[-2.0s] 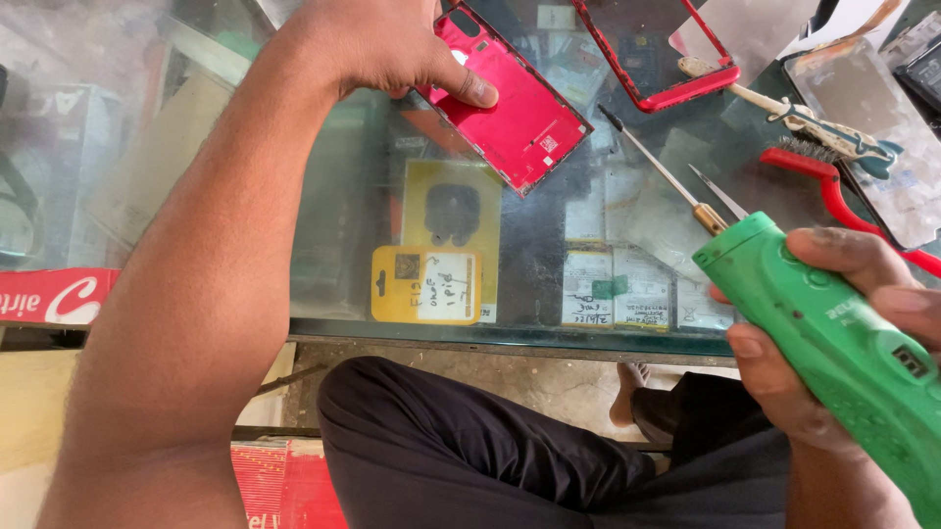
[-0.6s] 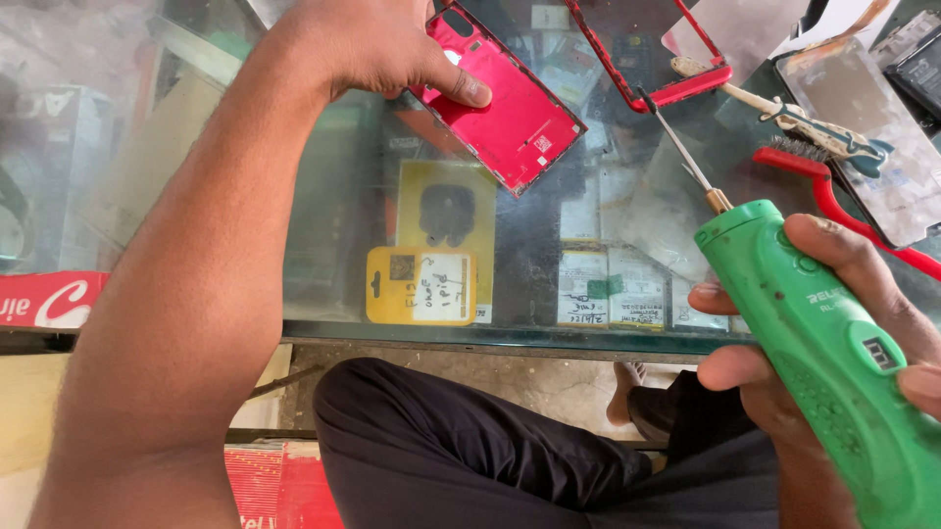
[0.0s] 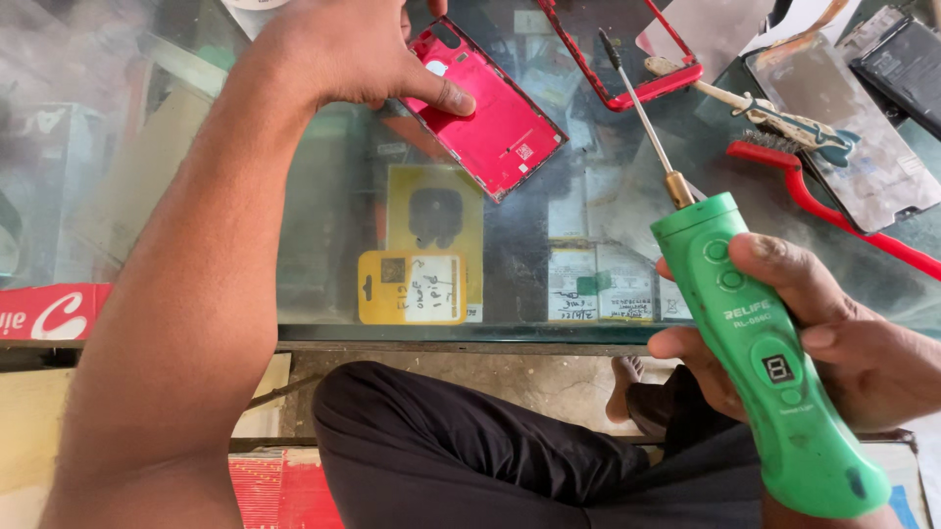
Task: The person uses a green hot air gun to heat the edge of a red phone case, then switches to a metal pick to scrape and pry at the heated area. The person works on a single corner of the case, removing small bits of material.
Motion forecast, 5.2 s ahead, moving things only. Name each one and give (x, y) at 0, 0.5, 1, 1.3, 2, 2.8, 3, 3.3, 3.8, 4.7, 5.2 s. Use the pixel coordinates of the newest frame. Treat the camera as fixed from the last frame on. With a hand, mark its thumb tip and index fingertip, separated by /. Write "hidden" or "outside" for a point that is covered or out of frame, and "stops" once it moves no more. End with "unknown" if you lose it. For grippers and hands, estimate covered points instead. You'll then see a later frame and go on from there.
green rotary tool with metal tip: (757, 345) (902, 367) (735, 444) (710, 440) (700, 440) (670, 436) (670, 433) (675, 431) (687, 431) (755, 415) (791, 426)
left hand: (462, 117)/(427, 24) (459, 49)/outside outside/(645, 421) outside/(654, 440) outside/(646, 445) (652, 513)/(637, 434) (656, 513)/(637, 434) (657, 517)/(640, 430) outside/(650, 435) outside/(607, 492) outside/(573, 518)
right hand: (824, 346)/(747, 247) (912, 431)/(913, 291) (790, 438)/(699, 373) (739, 440)/(697, 365) (742, 437)/(683, 362) (715, 435)/(664, 350) (714, 432)/(665, 349) (719, 429)/(670, 346) (711, 453)/(673, 353) (796, 454)/(820, 338) (841, 440)/(824, 344)

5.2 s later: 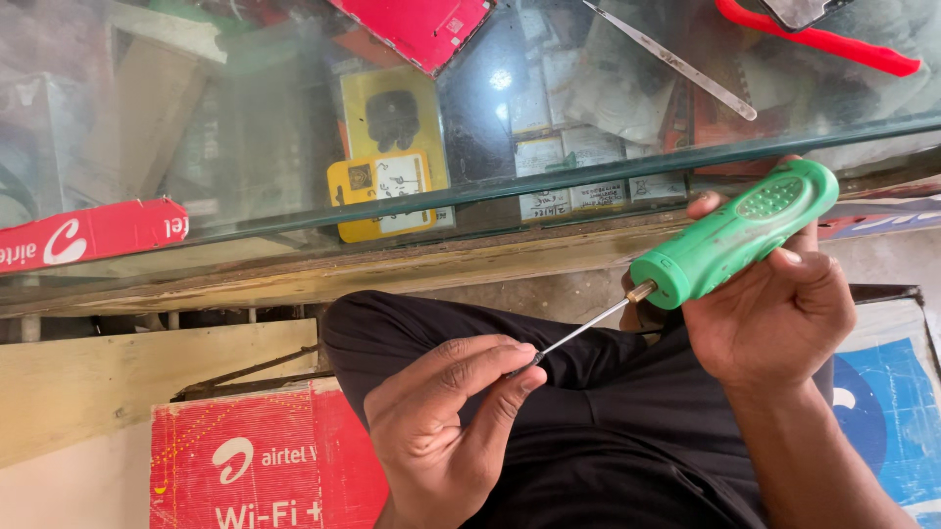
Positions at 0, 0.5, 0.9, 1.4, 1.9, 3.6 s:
green rotary tool with metal tip: (728, 238) (720, 237) (729, 232) (684, 232) (699, 162) outside
red phone back cover: (410, 18) (410, 18) (410, 18) (410, 18) (410, 18) outside
left hand: (538, 370)/(524, 346) (517, 344)/(503, 345) (486, 326)/(489, 334) (471, 107)/(485, 123) (472, 55)/(433, 14) (457, 44)/(460, 33)
right hand: (789, 255)/(773, 172) (777, 257)/(769, 177) (770, 258)/(791, 174) (707, 262)/(692, 214) (779, 222)/(721, 179) (704, 7)/outside

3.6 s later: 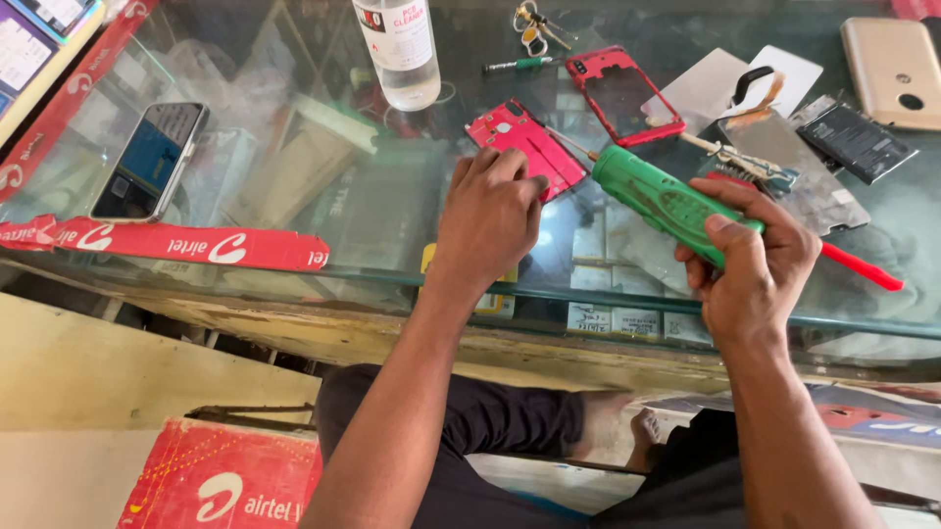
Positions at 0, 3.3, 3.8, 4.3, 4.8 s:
green rotary tool with metal tip: (669, 206) outside hidden hidden hidden
red phone back cover: (526, 150) hidden (534, 116) stops
right hand: (723, 225)/(699, 191) outside (782, 93)/(757, 87) (884, 362)/(876, 345) (701, 281)/(732, 232)

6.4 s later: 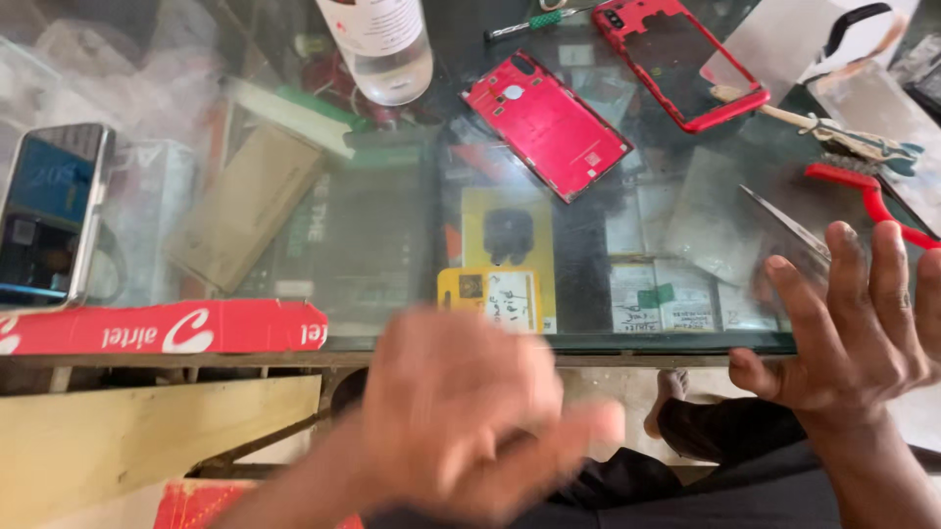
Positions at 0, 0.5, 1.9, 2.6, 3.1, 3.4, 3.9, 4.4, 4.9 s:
red phone back cover: (547, 126) (540, 162) (579, 194) (579, 189) (586, 190) (586, 193) stops
metal tweezers: (801, 232) (822, 313) (742, 244) (739, 268) (738, 247) (723, 273) (734, 243) (738, 271) (725, 266)
left hand: (602, 406)/(563, 396) (557, 159)/(565, 126) (587, 216)/(586, 158) (592, 215)/(615, 152) (599, 214)/(620, 154) (601, 217)/(620, 153) (594, 218)/(612, 156) stops
right hand: (730, 340)/(783, 255) (848, 364)/(838, 329) (670, 245)/(681, 231) (646, 239)/(648, 232) (646, 232)/(653, 226) (644, 234)/(650, 226) (644, 222)/(653, 218) (654, 233)/(659, 232) (652, 237)/(664, 236)

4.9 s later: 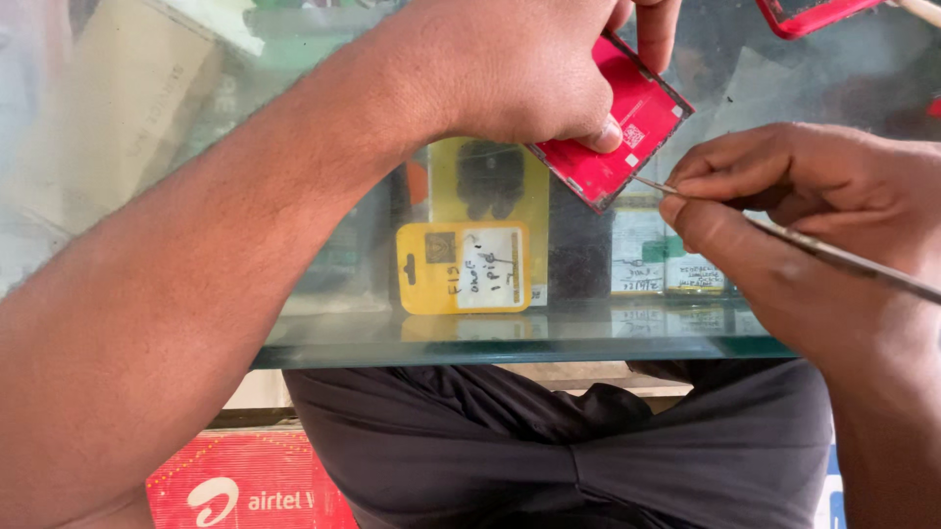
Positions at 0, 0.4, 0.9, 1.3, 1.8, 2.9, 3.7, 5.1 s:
metal tweezers: (801, 241) (800, 247) (825, 231) (819, 239) (798, 265) (808, 242) (814, 243) (813, 251)

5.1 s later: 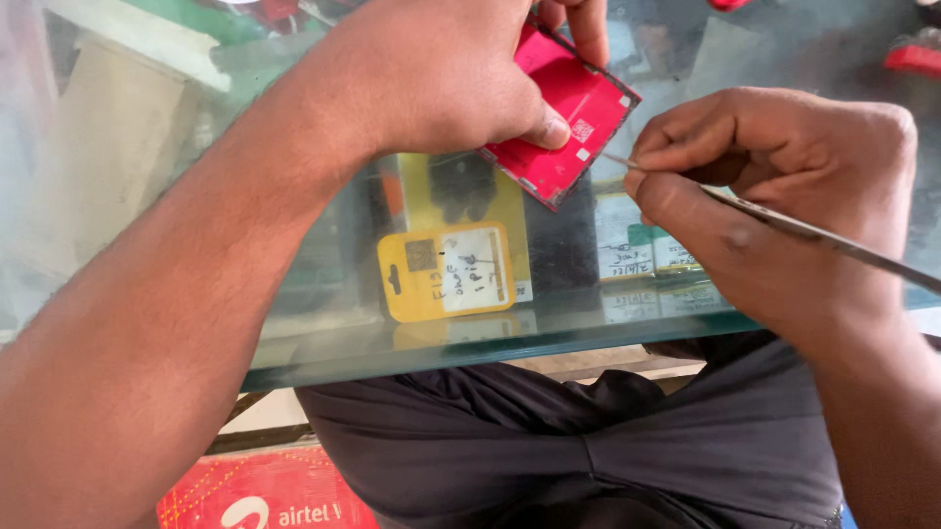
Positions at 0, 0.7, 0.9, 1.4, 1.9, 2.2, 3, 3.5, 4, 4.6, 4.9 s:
metal tweezers: (776, 220) (779, 190) (772, 214) (778, 193) (783, 188) (786, 182) (792, 176) (753, 261) (736, 281) (734, 270) (729, 264)
left hand: (561, 141)/(586, 52) (558, 139)/(585, 49) (558, 142)/(585, 53) (558, 142)/(585, 50) (562, 147)/(586, 58) (564, 146)/(588, 58) (572, 144)/(590, 60) stops
right hand: (648, 161)/(653, 157) (663, 140)/(685, 142) (659, 155)/(670, 153) (656, 153)/(667, 155) (656, 137)/(674, 134) (671, 144)/(690, 140) (672, 144)/(680, 137) (665, 223)/(682, 207) (636, 232)/(648, 219) (628, 223)/(638, 212) (634, 226)/(649, 215)

